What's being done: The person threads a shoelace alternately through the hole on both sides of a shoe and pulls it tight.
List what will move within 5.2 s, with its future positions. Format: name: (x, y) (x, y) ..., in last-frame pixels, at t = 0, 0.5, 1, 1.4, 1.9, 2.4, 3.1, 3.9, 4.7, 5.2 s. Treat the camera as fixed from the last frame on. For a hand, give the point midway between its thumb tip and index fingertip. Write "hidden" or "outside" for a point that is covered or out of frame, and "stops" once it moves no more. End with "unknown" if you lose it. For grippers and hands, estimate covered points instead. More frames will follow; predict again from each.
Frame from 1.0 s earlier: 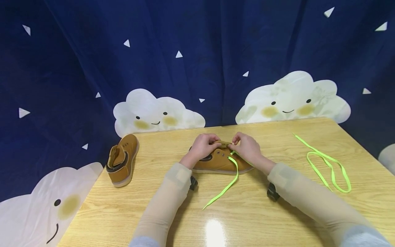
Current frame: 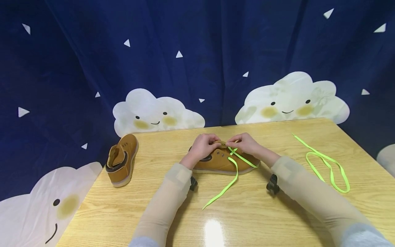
right hand: (228, 144) (229, 143) (229, 143) (232, 138) (233, 135) (234, 132) (237, 140) (251, 149) (255, 150) (257, 148)

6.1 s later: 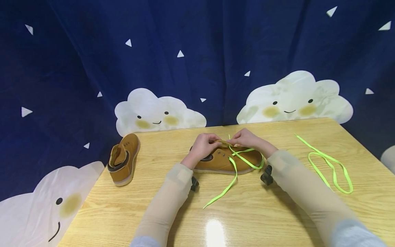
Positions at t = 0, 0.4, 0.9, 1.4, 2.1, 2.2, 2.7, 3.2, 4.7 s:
right hand: (231, 144) (232, 143) (245, 126) (266, 114) (284, 108) (286, 107) (305, 103) (316, 102) (270, 112)

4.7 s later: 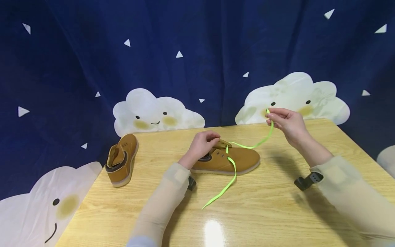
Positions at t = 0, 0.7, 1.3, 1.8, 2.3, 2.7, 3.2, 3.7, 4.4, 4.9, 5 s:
neon green shoelace: (231, 160) (231, 160) (231, 160) (235, 168) (235, 168) (234, 167) (235, 168) (235, 167) (231, 161) (230, 158) (230, 158)
left hand: (221, 139) (222, 153) (221, 154) (220, 154) (221, 154) (221, 153) (221, 150) (221, 154) (207, 146) (187, 145) (184, 145)
right hand: (268, 113) (249, 134) (234, 159) (229, 160) (227, 157) (225, 156) (226, 157) (226, 157) (227, 153) (238, 156) (237, 159)

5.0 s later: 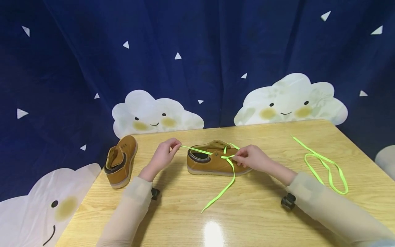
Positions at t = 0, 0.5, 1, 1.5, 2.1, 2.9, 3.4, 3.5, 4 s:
left hand: (183, 146) (169, 149) (151, 156) (153, 168) (163, 165) (213, 151) (218, 155) stops
right hand: (236, 160) (232, 162) (232, 162) (232, 162) (232, 162) (231, 162) (232, 162) (234, 162) (232, 170)

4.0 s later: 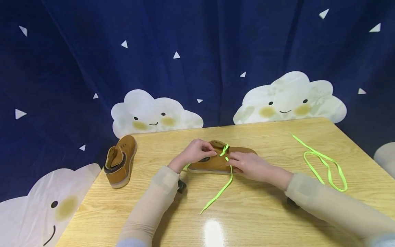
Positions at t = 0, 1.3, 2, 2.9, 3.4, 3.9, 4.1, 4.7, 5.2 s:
left hand: (217, 155) (217, 155) (217, 154) (217, 139) stops
right hand: (231, 168) (233, 152) (250, 121) (243, 128) (235, 133) (231, 136) (230, 137) (224, 140) (223, 141)

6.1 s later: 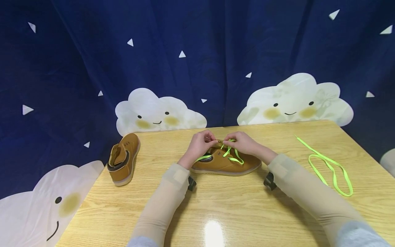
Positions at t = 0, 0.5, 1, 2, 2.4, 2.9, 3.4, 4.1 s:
neon green shoelace: (231, 158) (231, 158) (230, 157) (228, 151) stops
left hand: (218, 141) (221, 145) (223, 149) (215, 150) (204, 152) (190, 157) (188, 157) (174, 157)
right hand: (225, 143) (225, 143) (225, 143) (225, 143) (225, 143) (225, 143) (233, 144) (233, 151)

